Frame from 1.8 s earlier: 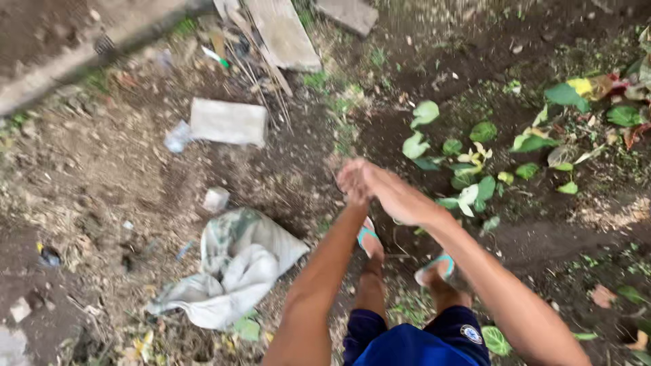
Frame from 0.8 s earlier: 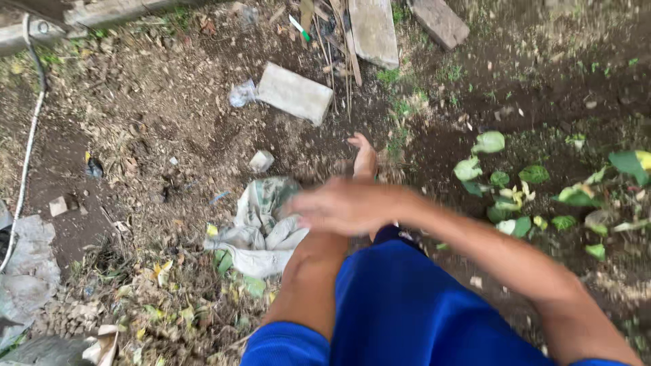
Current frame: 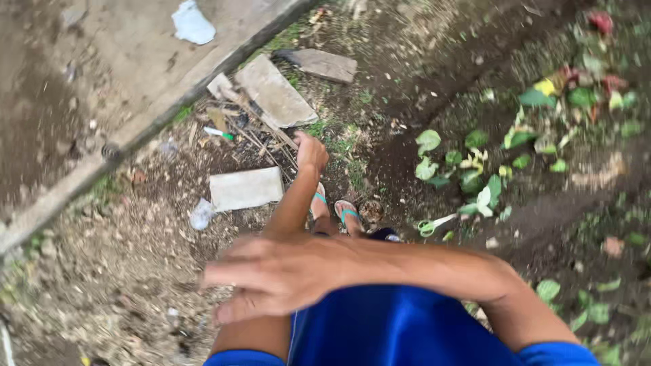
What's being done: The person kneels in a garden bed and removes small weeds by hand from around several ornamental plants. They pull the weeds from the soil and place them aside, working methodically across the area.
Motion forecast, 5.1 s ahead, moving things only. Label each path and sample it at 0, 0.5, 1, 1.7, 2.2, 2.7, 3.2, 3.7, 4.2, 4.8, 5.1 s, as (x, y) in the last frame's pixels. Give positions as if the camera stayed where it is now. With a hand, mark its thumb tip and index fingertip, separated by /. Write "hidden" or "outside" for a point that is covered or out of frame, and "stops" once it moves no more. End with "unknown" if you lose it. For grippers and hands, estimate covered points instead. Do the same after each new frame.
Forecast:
left hand: (320, 154)/(312, 149) (331, 119)/(322, 112) (384, 65)/(378, 59) (448, 3)/(438, 1) outside outside outside outside (597, 30)/(594, 32) (461, 29)/(459, 31) (462, 74)/(462, 77)
right hand: (232, 299)/(227, 269) (161, 198)/(212, 174) (245, 25)/(288, 47) outside outside outside outside outside outside (420, 72)/(419, 72) (432, 89)/(429, 90)

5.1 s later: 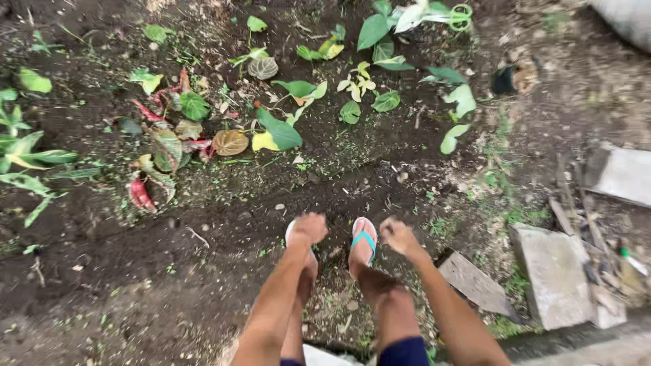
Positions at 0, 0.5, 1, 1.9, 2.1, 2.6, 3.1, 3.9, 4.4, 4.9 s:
left hand: (326, 226)/(322, 222) (318, 164)/(318, 162) (316, 160)/(318, 156) (309, 172)/(309, 169) (310, 171)/(309, 166) (310, 159)/(311, 151) (308, 162)/(319, 140) (309, 163)/(315, 142) stops
right hand: (380, 227)/(378, 227) (365, 149)/(370, 144) (352, 133)/(362, 129) (344, 129)/(340, 125) (340, 127)/(341, 124) (351, 131)/(348, 129) (340, 133)/(343, 131) (350, 144)/(348, 137) (343, 143)/(345, 140) (348, 150)/(349, 143)

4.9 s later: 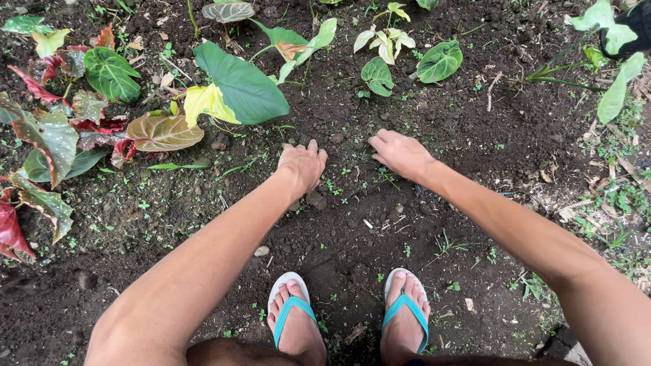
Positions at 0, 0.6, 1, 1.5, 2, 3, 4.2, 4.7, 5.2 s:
left hand: (316, 180)/(321, 150) (314, 176)/(324, 148) (312, 170)/(332, 130) (311, 182)/(331, 132) (316, 188)/(331, 132) (321, 160)/(331, 121) (329, 192)/(328, 130) stops
right hand: (374, 155)/(375, 144) (424, 167)/(429, 165) (605, 173)/(636, 164) (396, 122)/(395, 115) (354, 102)/(366, 102) (457, 165)/(462, 160) (371, 13)/(371, 15) outside (493, 144)/(517, 141)

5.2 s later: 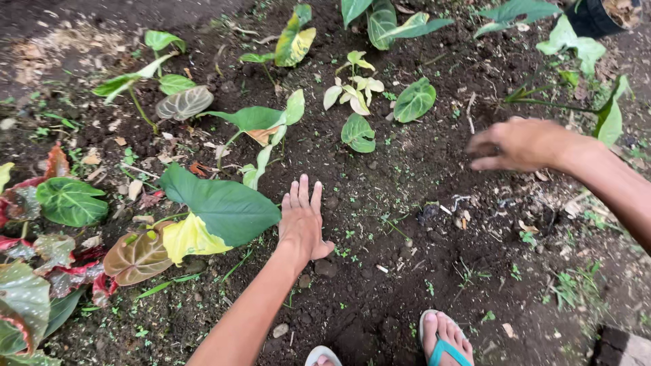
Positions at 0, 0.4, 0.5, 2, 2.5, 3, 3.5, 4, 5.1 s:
left hand: (331, 245)/(313, 182) (329, 243)/(311, 180) (329, 244)/(311, 181) (332, 250)/(310, 186) (332, 249)/(310, 184) (332, 248)/(310, 183) (319, 231)/(311, 176) outside outside/(234, 359)
right hand: (478, 161)/(500, 152) (384, 105)/(391, 92) (386, 104)/(390, 94) (344, 70)/(349, 59) (349, 70)/(352, 62) (365, 65)/(359, 64) (499, 160)/(500, 160) (373, 222)/(386, 221) (469, 157)/(464, 166)

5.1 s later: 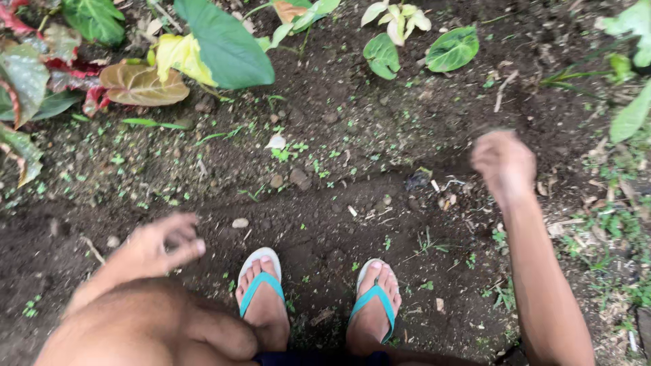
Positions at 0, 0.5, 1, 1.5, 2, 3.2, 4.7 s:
right hand: (493, 135)/(483, 142) (524, 160)/(527, 157) (548, 305)/(593, 284) (346, 249)/(319, 236) (402, 220)/(348, 191) (351, 169)/(359, 160) (304, 149)/(305, 144)

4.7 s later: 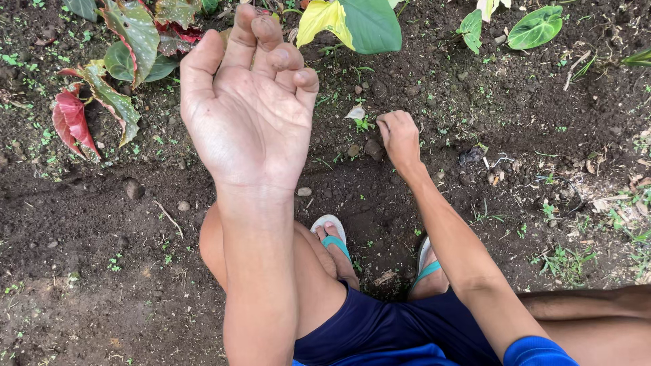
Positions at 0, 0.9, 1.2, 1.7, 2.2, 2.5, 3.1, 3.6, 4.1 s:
small pale dry leaf: (355, 112) (357, 112) (353, 114) (347, 118) (429, 200) stops
bright green leafy weed: (362, 124) (356, 125) (363, 114) (360, 120) (450, 131) (604, 176) hidden hidden hidden
left hand: (208, 32)/(245, 26) (345, 120)/(354, 104) (358, 121)/(359, 103) (348, 123)/(345, 116) (384, 171)/(386, 162) (322, 110)/(309, 91) (297, 109)/(300, 105) (318, 101)/(321, 100) (325, 81)/(329, 78)
right hand: (375, 116)/(377, 111) (355, 126)/(358, 115) (379, 117)/(380, 110) (356, 121)/(358, 113) (456, 137)/(467, 140) (567, 185)/(579, 180) (465, 155)/(459, 125) (472, 142)/(474, 118) (474, 134)/(475, 109)

